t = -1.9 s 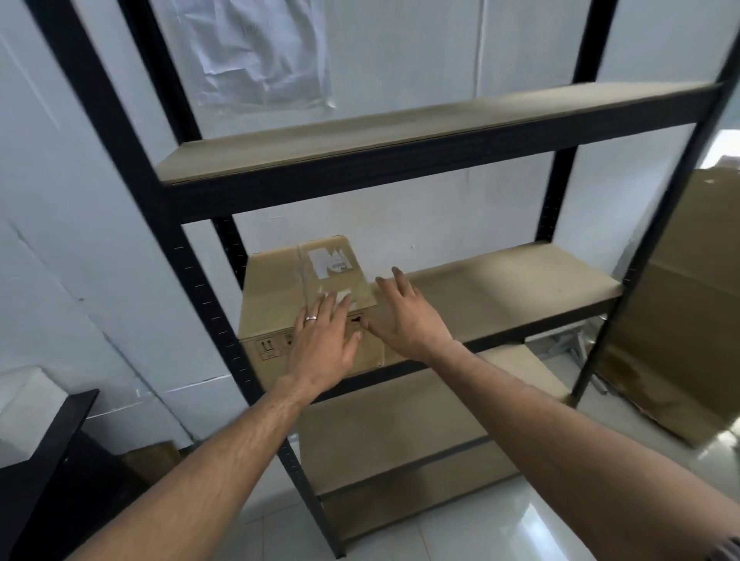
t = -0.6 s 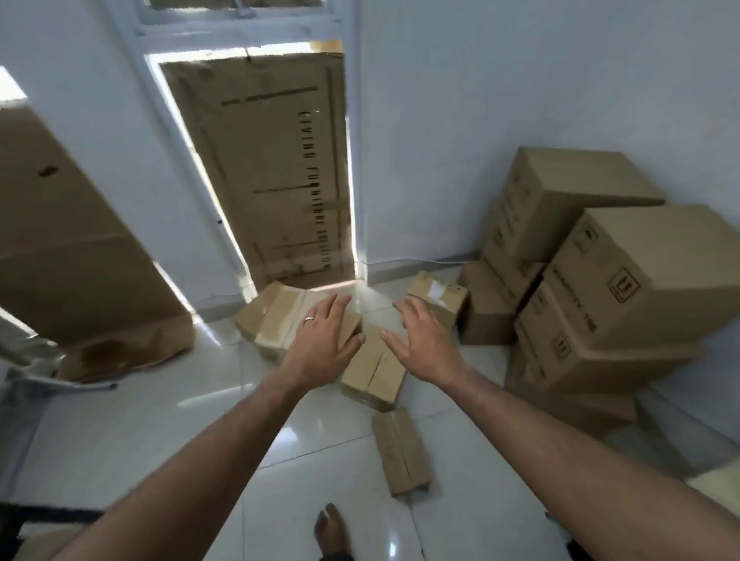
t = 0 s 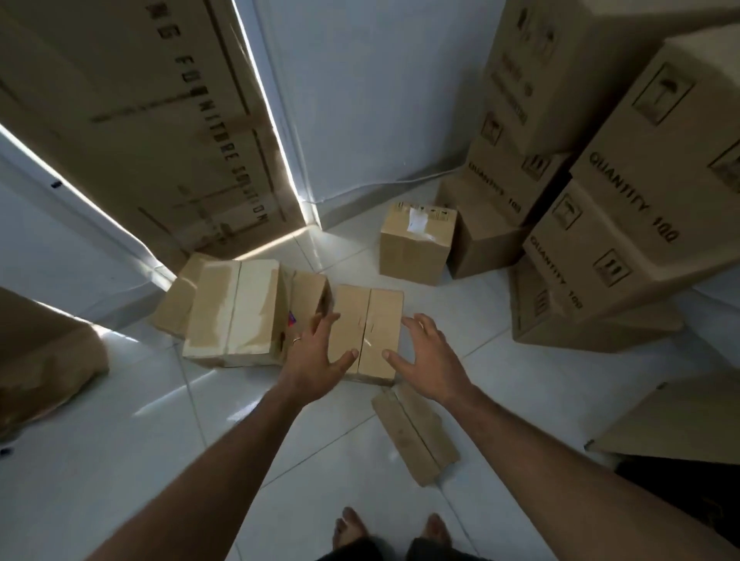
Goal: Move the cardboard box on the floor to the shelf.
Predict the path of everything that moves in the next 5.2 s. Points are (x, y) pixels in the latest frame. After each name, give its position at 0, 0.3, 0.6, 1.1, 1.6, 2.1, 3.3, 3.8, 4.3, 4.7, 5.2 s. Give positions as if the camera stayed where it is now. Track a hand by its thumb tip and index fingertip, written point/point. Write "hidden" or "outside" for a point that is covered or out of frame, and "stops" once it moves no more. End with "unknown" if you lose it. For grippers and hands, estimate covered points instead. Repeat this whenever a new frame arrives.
cardboard box with red pen marks: (365, 332) (365, 332) (365, 332) (365, 332) (360, 298) (335, 223) hidden hidden hidden hidden hidden
left hand: (358, 350)/(337, 312) (361, 364)/(341, 333) (358, 368)/(338, 340) (360, 370)/(340, 344) (358, 345)/(325, 316) (341, 303)/(276, 256) unknown
right hand: (385, 351)/(403, 318) (377, 367)/(391, 341) (373, 368)/(388, 347) (374, 366)/(388, 350) (381, 337)/(398, 314) (388, 265)/(409, 228) unknown

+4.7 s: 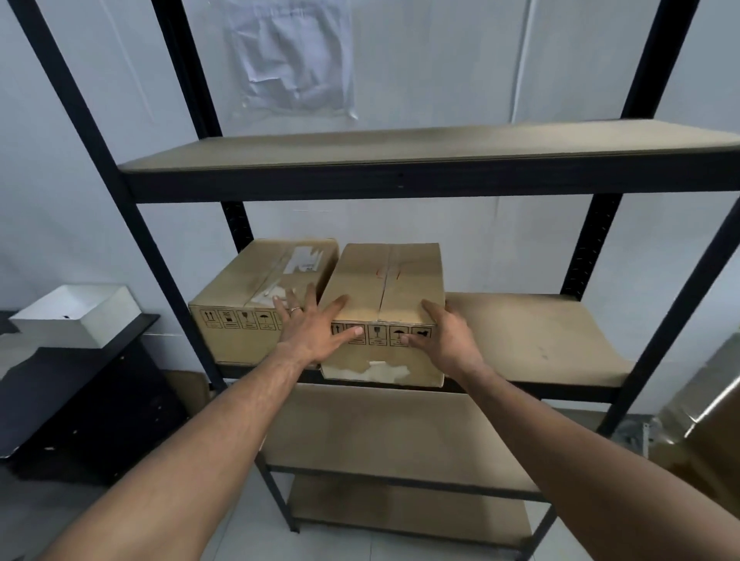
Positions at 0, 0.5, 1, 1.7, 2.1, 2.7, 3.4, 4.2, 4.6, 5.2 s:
cardboard box with red pen marks: (385, 310) (373, 305) (369, 308) (375, 313) stops
left hand: (362, 327)/(345, 293) (352, 318)/(332, 288) (367, 326)/(348, 292) outside unknown
right hand: (401, 340)/(423, 305) (389, 328)/(411, 296) (400, 330)/(431, 297) outside unknown

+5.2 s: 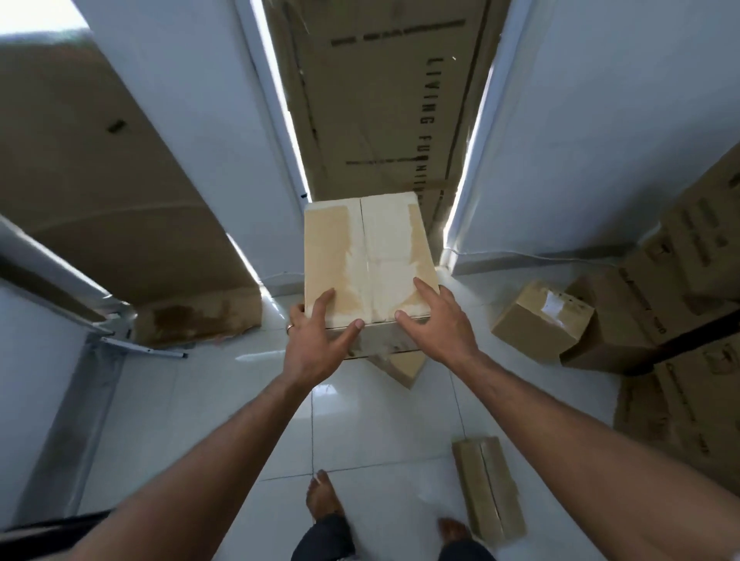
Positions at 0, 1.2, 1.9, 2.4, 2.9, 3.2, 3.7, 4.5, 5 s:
right hand: (398, 310)/(418, 278) outside unknown

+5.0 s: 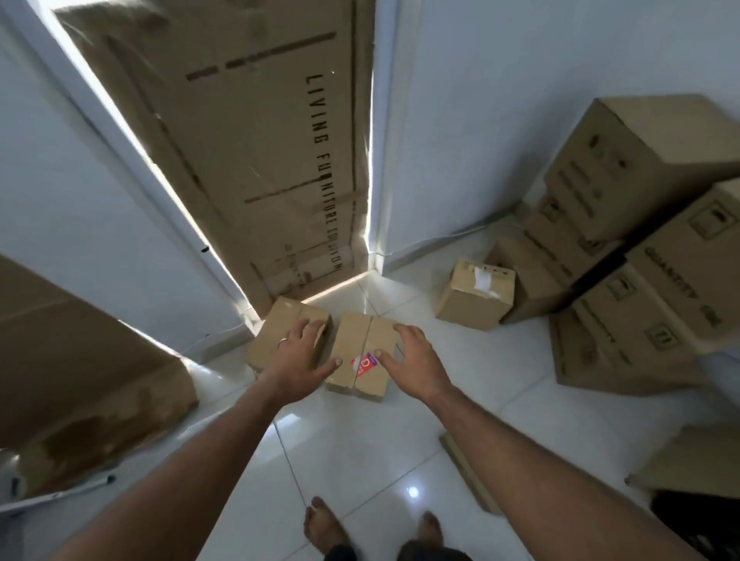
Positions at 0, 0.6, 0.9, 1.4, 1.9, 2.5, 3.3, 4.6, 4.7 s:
cardboard box with red and purple sticker: (364, 356) (364, 356) (364, 356) (361, 362) (361, 357) (358, 311) (342, 435) hidden hidden
left hand: (341, 358)/(323, 320) (352, 375)/(337, 343) (354, 380)/(343, 353) (350, 382)/(334, 361) (348, 383)/(334, 362) (347, 354)/(318, 329) (353, 501)/(250, 518) unknown
right hand: (377, 351)/(393, 327) (372, 370)/(391, 351) (372, 381)/(389, 364) (364, 387)/(380, 372) (366, 388)/(382, 372) (376, 355)/(395, 328) (403, 445)/(381, 371) unknown

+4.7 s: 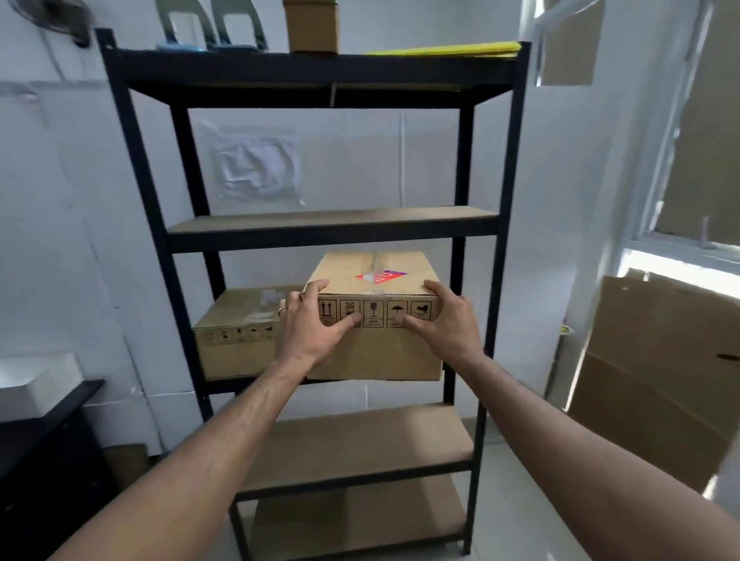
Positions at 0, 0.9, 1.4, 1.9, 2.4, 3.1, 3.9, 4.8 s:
cardboard box with red and purple sticker: (372, 312) (213, 299) (213, 294) (217, 288) (220, 283) (222, 280) (220, 284) hidden
left hand: (360, 313)/(324, 282) (207, 304)/(175, 278) (211, 300)/(196, 278) (227, 291)/(225, 266) (229, 284)/(227, 262) (230, 280)/(227, 259) (346, 326)/(345, 291) outside
right hand: (395, 317)/(425, 281) (239, 300)/(265, 274) (239, 295)/(262, 275) (242, 285)/(262, 269) (245, 278)/(262, 263) (248, 277)/(265, 258) (356, 314)/(375, 293) outside

